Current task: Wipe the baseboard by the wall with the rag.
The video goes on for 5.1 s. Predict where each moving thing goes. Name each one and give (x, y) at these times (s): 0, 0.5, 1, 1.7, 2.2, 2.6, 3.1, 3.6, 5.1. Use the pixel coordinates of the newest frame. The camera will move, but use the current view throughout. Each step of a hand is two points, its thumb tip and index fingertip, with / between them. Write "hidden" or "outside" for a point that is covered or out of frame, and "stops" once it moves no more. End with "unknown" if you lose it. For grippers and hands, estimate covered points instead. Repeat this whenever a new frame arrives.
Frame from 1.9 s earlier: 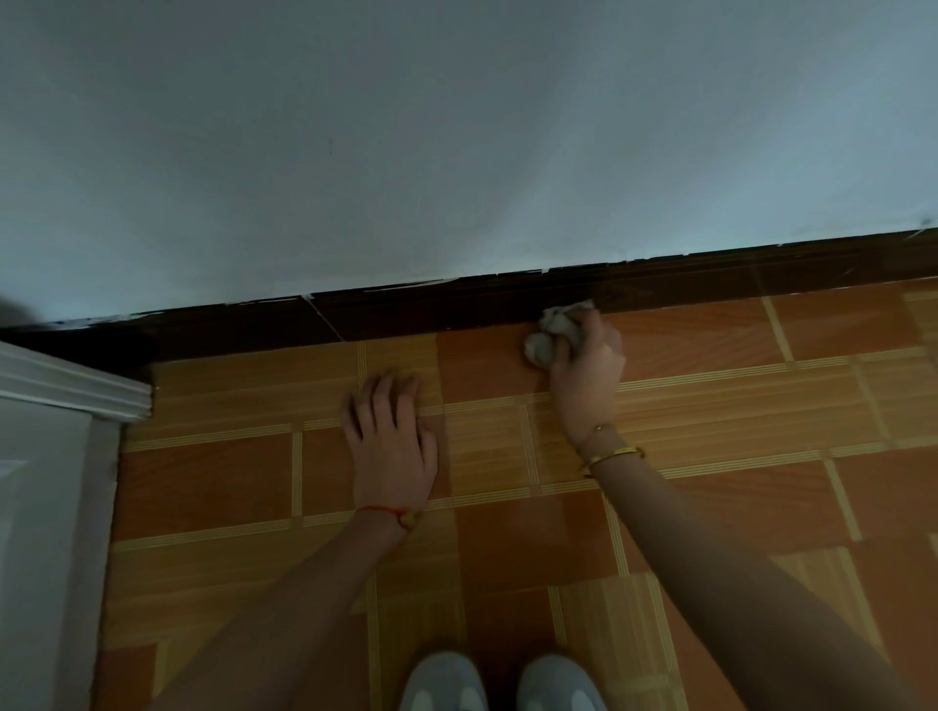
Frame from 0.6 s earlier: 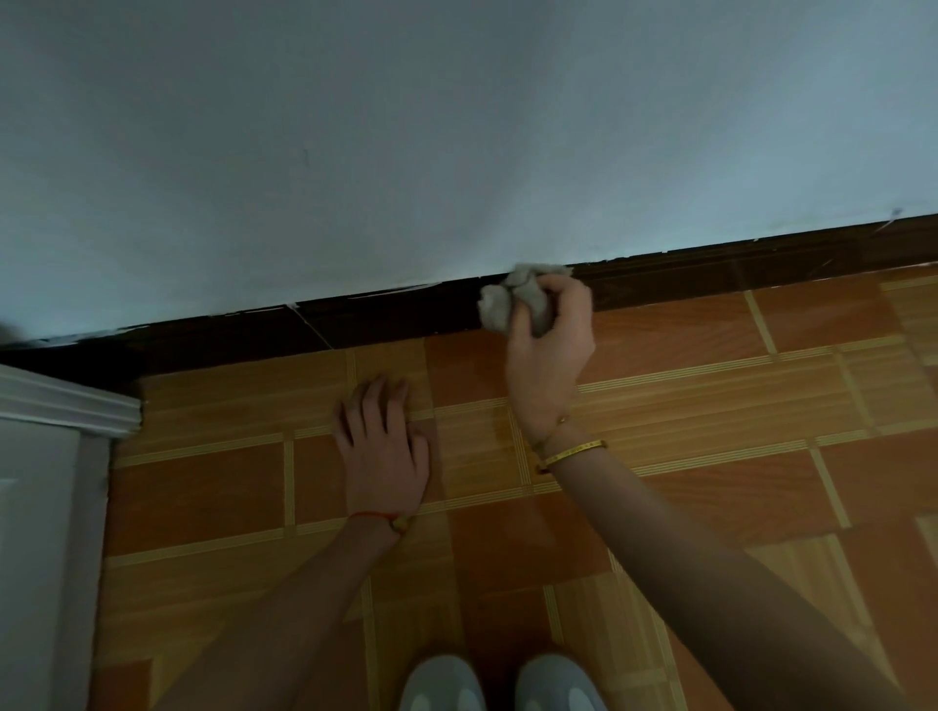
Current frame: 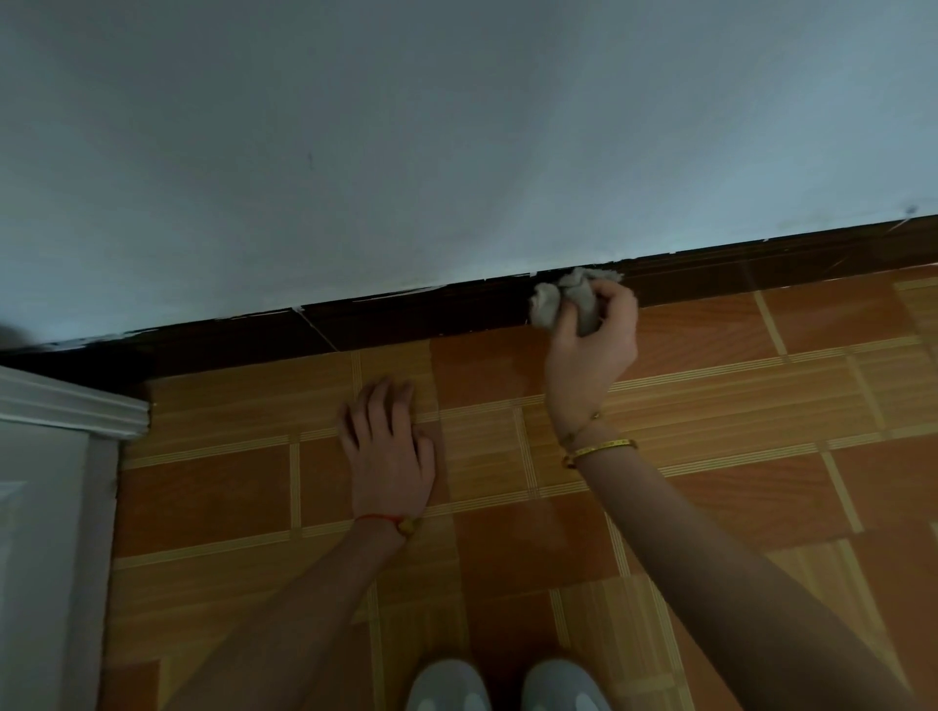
crumpled gray rag: (570, 299) (623, 291) (522, 308) (577, 308) (554, 322) (479, 329) (556, 299) (654, 281) (630, 290)
left hand: (414, 431)/(404, 391) (413, 429)/(405, 393) (414, 430)/(403, 391) (413, 428)/(403, 391) (413, 428)/(404, 391) (415, 428)/(404, 390) (413, 430)/(403, 392) (494, 410)/(486, 370) (514, 406)/(500, 369)
right hand: (574, 302)/(588, 288) (626, 297)/(640, 286) (532, 307)/(543, 293) (577, 309)/(594, 300) (558, 326)/(572, 313) (489, 336)/(500, 321) (557, 295)/(570, 287) (658, 282)/(674, 276) (637, 292)/(652, 282)

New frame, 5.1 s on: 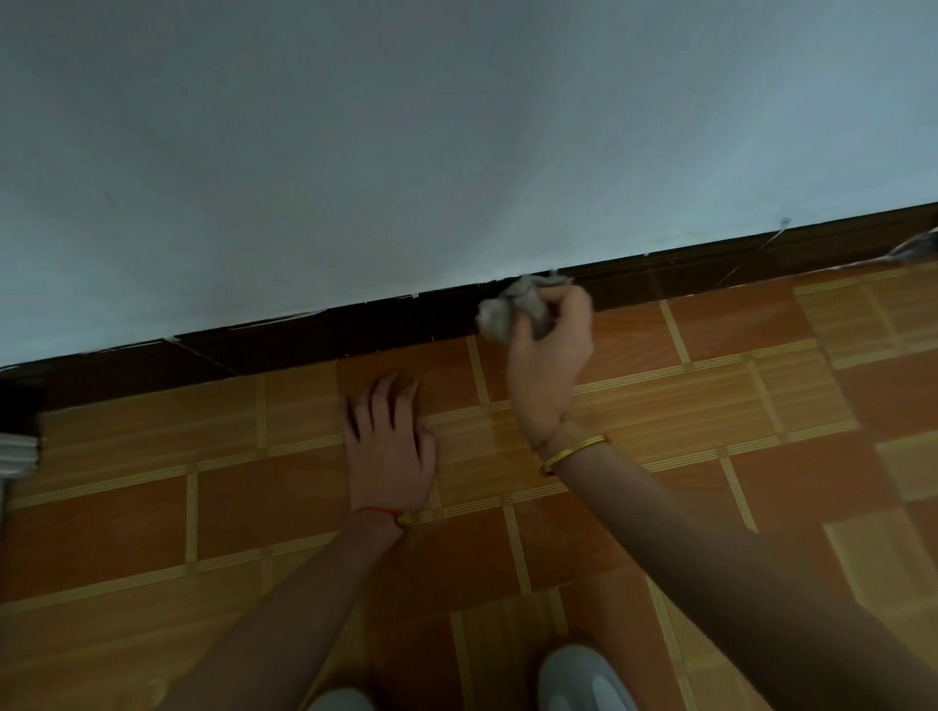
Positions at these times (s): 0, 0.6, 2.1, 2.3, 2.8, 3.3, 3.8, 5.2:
crumpled gray rag: (517, 306) (487, 324) (503, 346) (546, 337) (451, 358) (531, 337) (594, 299) (544, 303)
left hand: (419, 423)/(408, 386) (417, 423)/(408, 385) (416, 420)/(404, 387) (416, 422)/(404, 387) (416, 424)/(406, 389) (417, 423)/(407, 388) (469, 414)/(457, 375) (472, 413)/(462, 374)
right hand: (525, 308)/(536, 297) (496, 325)/(505, 307) (518, 355)/(512, 329) (559, 343)/(556, 318) (467, 358)/(454, 335) (541, 345)/(545, 322) (598, 296)/(611, 288) (556, 301)/(570, 284)

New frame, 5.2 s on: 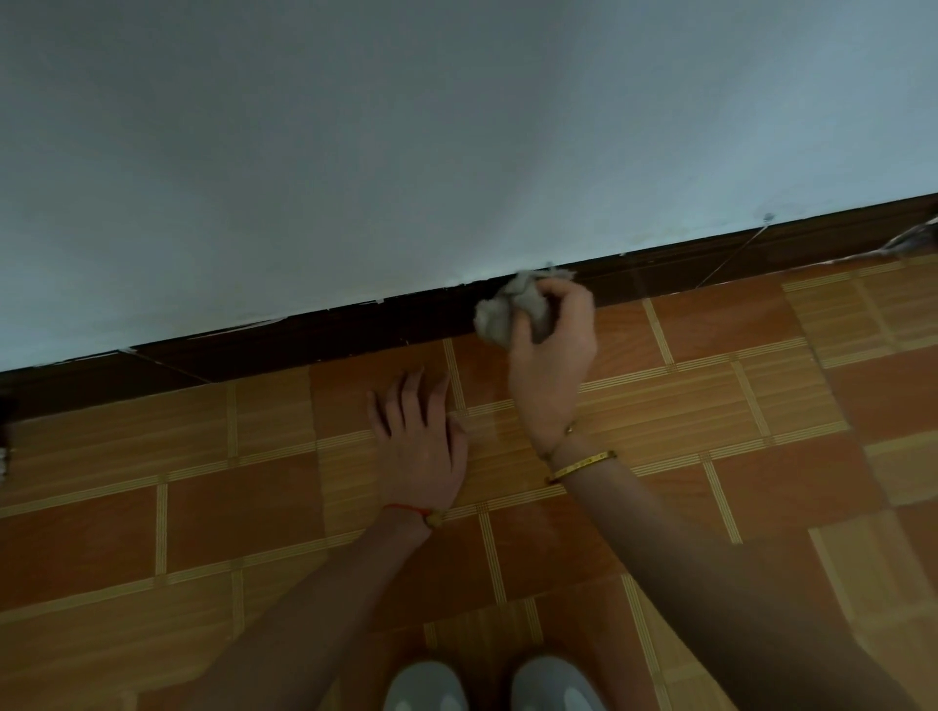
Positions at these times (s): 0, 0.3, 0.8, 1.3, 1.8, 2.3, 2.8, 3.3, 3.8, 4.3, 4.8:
crumpled gray rag: (516, 306) (630, 281) (561, 301) (520, 317) (581, 314) (596, 313) (551, 335) (562, 331) (682, 307) (644, 314) (668, 278)
left hand: (448, 418)/(439, 378) (448, 420)/(437, 381) (447, 420)/(438, 379) (449, 421)/(438, 379) (449, 420)/(436, 380) (449, 421)/(436, 381) (449, 422)/(438, 383) (483, 407)/(478, 369) (514, 406)/(504, 369) (529, 406)/(517, 365) (560, 393)/(544, 359)
right hand: (528, 304)/(543, 286) (633, 278)/(652, 268) (575, 297)/(588, 282) (532, 320)/(541, 304) (586, 319)/(599, 305) (606, 319)/(619, 299) (576, 342)/(565, 308) (577, 335)/(579, 312) (701, 312)/(711, 277) (662, 321)/(661, 293) (678, 273)/(692, 270)

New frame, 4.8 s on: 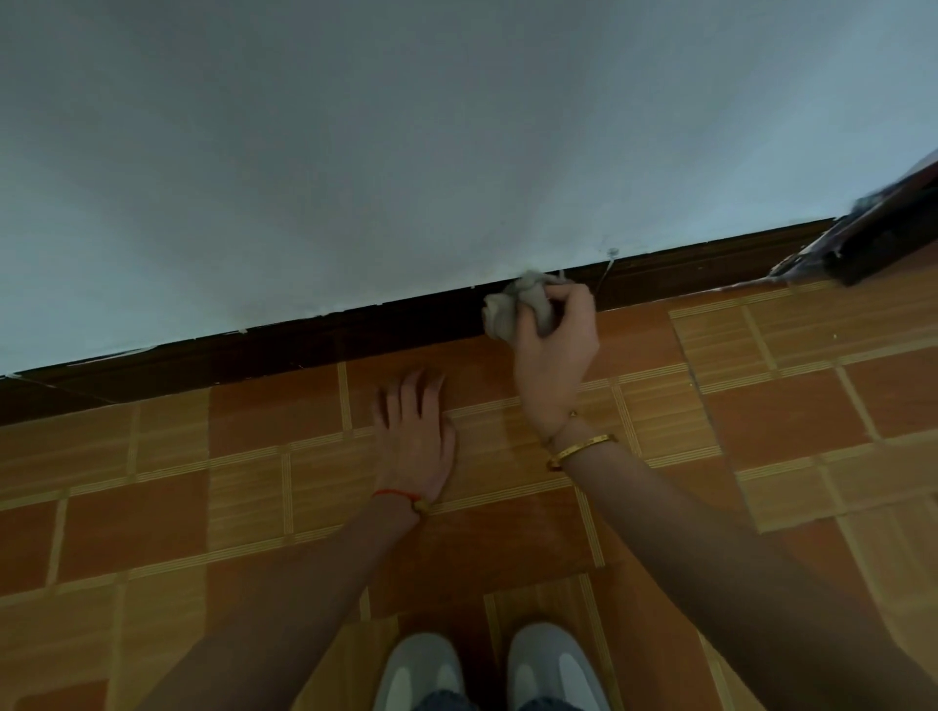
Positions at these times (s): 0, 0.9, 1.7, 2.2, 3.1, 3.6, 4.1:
crumpled gray rag: (520, 306) (512, 311) (586, 290) (541, 317) (499, 309) (563, 293) (558, 301)
right hand: (529, 302)/(540, 299) (521, 309)/(529, 298) (591, 293)/(603, 280) (551, 319)/(558, 307) (507, 306)/(517, 299) (569, 290)/(580, 289) (568, 296)/(577, 288)

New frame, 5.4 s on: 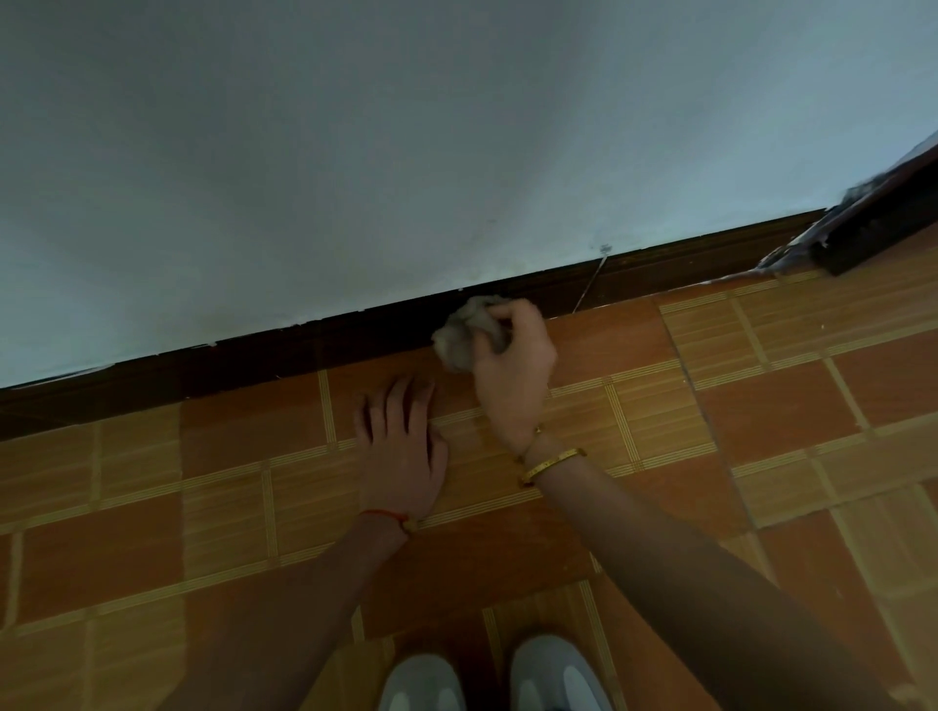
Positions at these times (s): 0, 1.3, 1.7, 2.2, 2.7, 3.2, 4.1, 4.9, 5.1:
crumpled gray rag: (471, 331) (547, 344) (638, 317) (632, 317) (588, 331) (643, 316) (669, 282) (707, 262) (609, 284)
left hand: (432, 429)/(424, 384) (500, 405)/(499, 372) (521, 409)/(516, 371) (522, 408)/(518, 370) (530, 411)/(517, 369) (567, 404)/(550, 366) stops
right hand: (483, 329)/(488, 318) (556, 355)/(554, 323) (656, 328)/(654, 291) (651, 327)/(645, 300) (606, 342)/(595, 313) (654, 332)/(647, 304) (675, 283)/(692, 261) (708, 262)/(725, 244) (615, 291)/(625, 271)

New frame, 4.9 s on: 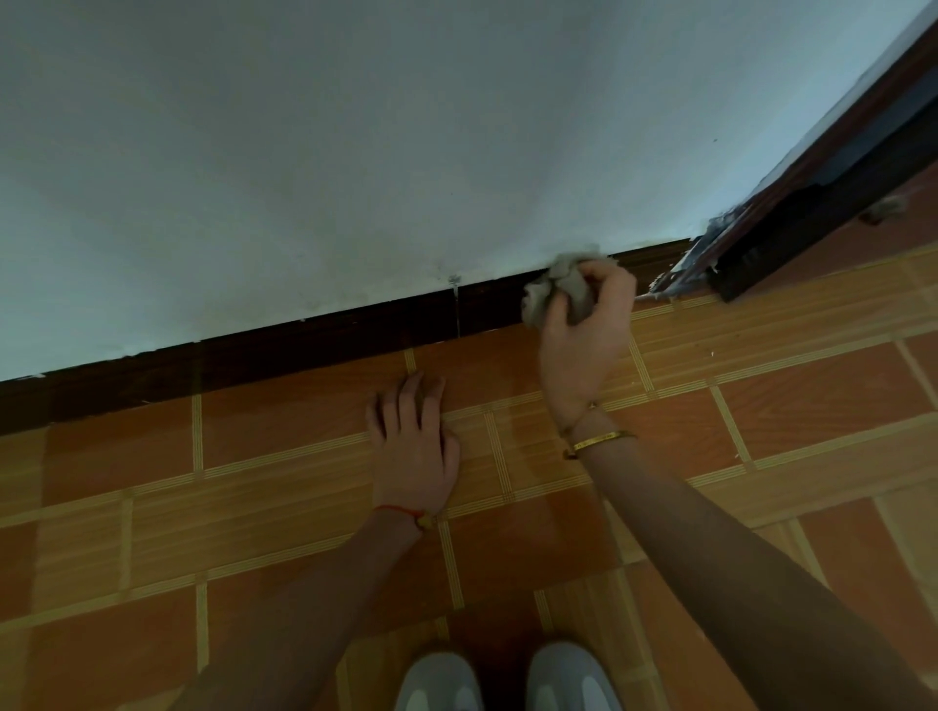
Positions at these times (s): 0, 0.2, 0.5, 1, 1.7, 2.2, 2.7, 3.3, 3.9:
crumpled gray rag: (563, 290) (459, 313) (551, 300) (472, 330) (481, 332) (508, 302) (560, 297) (510, 310) (527, 303)
right hand: (565, 290)/(578, 273) (468, 320)/(473, 301) (556, 306)/(565, 291) (482, 345)/(482, 324) (489, 340)/(496, 321) (520, 300)/(528, 292) (563, 302)/(573, 288) (519, 310)/(528, 298) (532, 303)/(544, 291)

